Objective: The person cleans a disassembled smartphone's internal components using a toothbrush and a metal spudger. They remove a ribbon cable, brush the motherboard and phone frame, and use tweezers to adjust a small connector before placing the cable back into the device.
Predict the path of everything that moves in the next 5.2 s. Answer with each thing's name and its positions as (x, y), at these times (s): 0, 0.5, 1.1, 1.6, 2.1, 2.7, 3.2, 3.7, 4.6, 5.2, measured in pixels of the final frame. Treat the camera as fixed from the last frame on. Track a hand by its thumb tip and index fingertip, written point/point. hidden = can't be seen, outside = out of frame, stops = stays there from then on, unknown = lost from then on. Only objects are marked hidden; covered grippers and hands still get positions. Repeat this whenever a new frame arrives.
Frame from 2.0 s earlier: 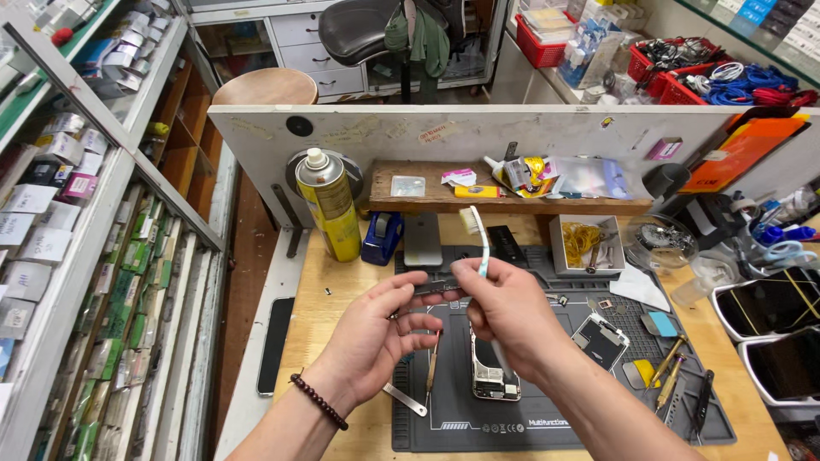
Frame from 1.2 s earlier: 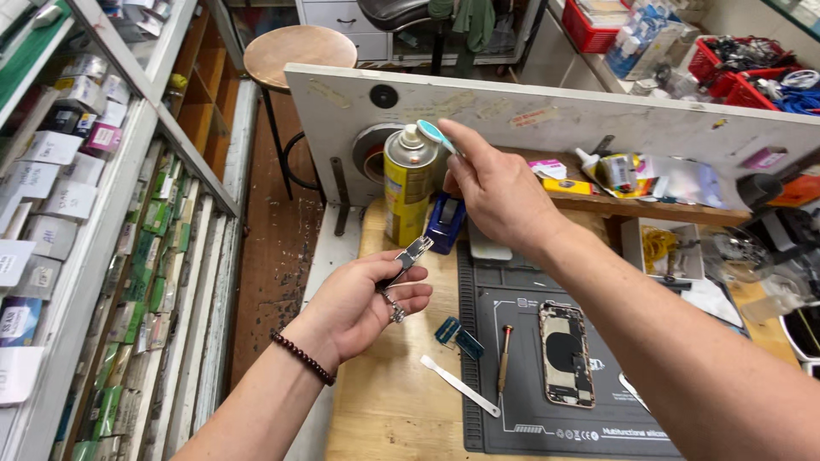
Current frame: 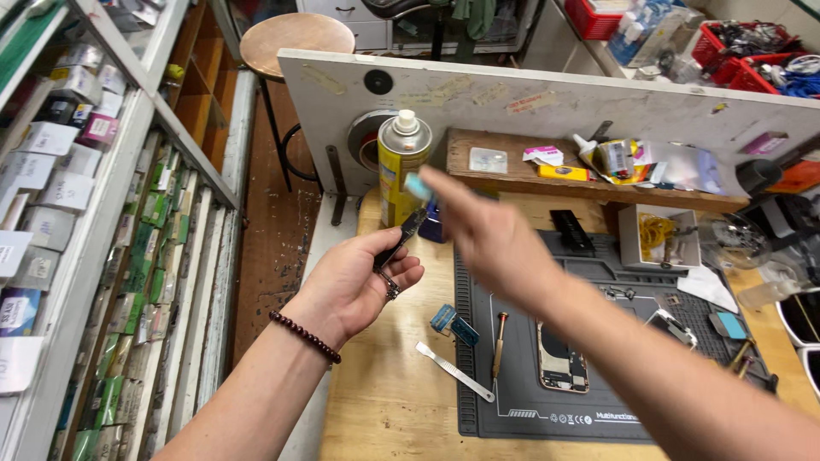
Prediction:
white and teal toothbrush: (433, 202) (531, 249) (759, 353) outside outside stops
phone motherboard: (401, 238) (450, 263) (528, 303) (562, 313) (577, 329) (585, 352) (585, 342) (594, 353) stops
left hand: (395, 230)/(403, 236) (444, 252)/(443, 261) (528, 295)/(533, 297) (560, 308)/(556, 305) (577, 329)/(569, 324) (571, 333)/(562, 323) (568, 362)/(572, 363) (567, 342)/(559, 329) (552, 313)/(538, 309) (552, 318)/(540, 311)
right hand: (453, 226)/(428, 171) (508, 264)/(498, 218) (729, 338)/(721, 332) outside (697, 351)/(684, 339) (627, 354)/(611, 346) (624, 339)/(605, 349) (605, 358)/(598, 363) (594, 357)/(588, 355) (597, 363)/(596, 348)

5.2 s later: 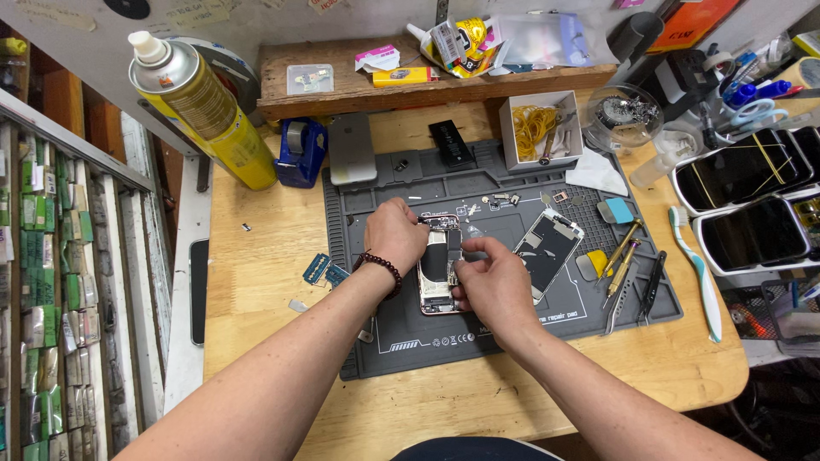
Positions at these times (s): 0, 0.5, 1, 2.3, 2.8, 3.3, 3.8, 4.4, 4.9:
left hand: (423, 228)/(411, 224) (426, 230)/(412, 226) (424, 230)/(413, 226) (422, 231)/(412, 226) (421, 232)/(412, 226) (420, 232)/(412, 227) (421, 230)/(412, 226) (420, 231)/(410, 217) (445, 238)/(436, 228)
right hand: (455, 264)/(461, 249) (464, 268)/(470, 246) (473, 269)/(476, 251) (462, 269)/(467, 246) (464, 267)/(464, 250) (461, 266)/(462, 251) (459, 266)/(462, 251) stops

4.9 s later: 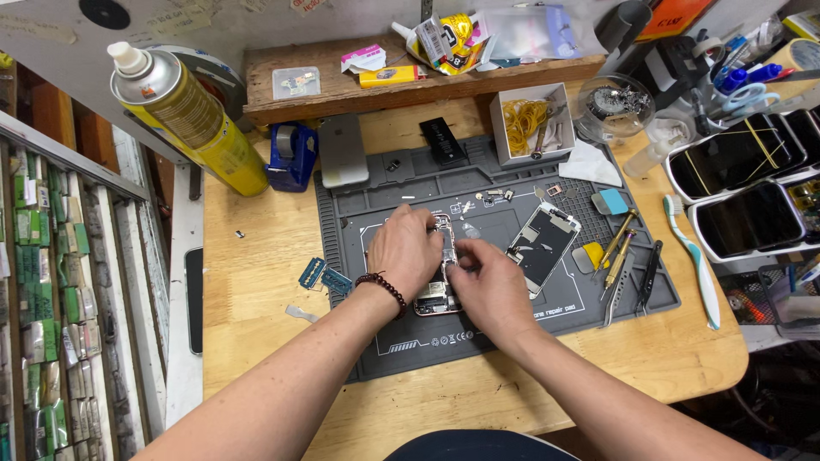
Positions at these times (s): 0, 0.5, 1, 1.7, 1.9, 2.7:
black tweezers: (650, 273) (650, 273) (647, 234) (493, 187) (492, 189) (487, 201)
left hand: (439, 234)/(429, 225) (457, 253)/(432, 249) (457, 246)/(434, 248) (435, 229)/(430, 215) (428, 224)/(427, 221) (431, 219)/(430, 220)
right hand: (452, 267)/(459, 245) (646, 248)/(672, 234) (638, 216)/(616, 201) (483, 216)/(481, 201) (479, 209)/(476, 201) (480, 222)/(473, 211)

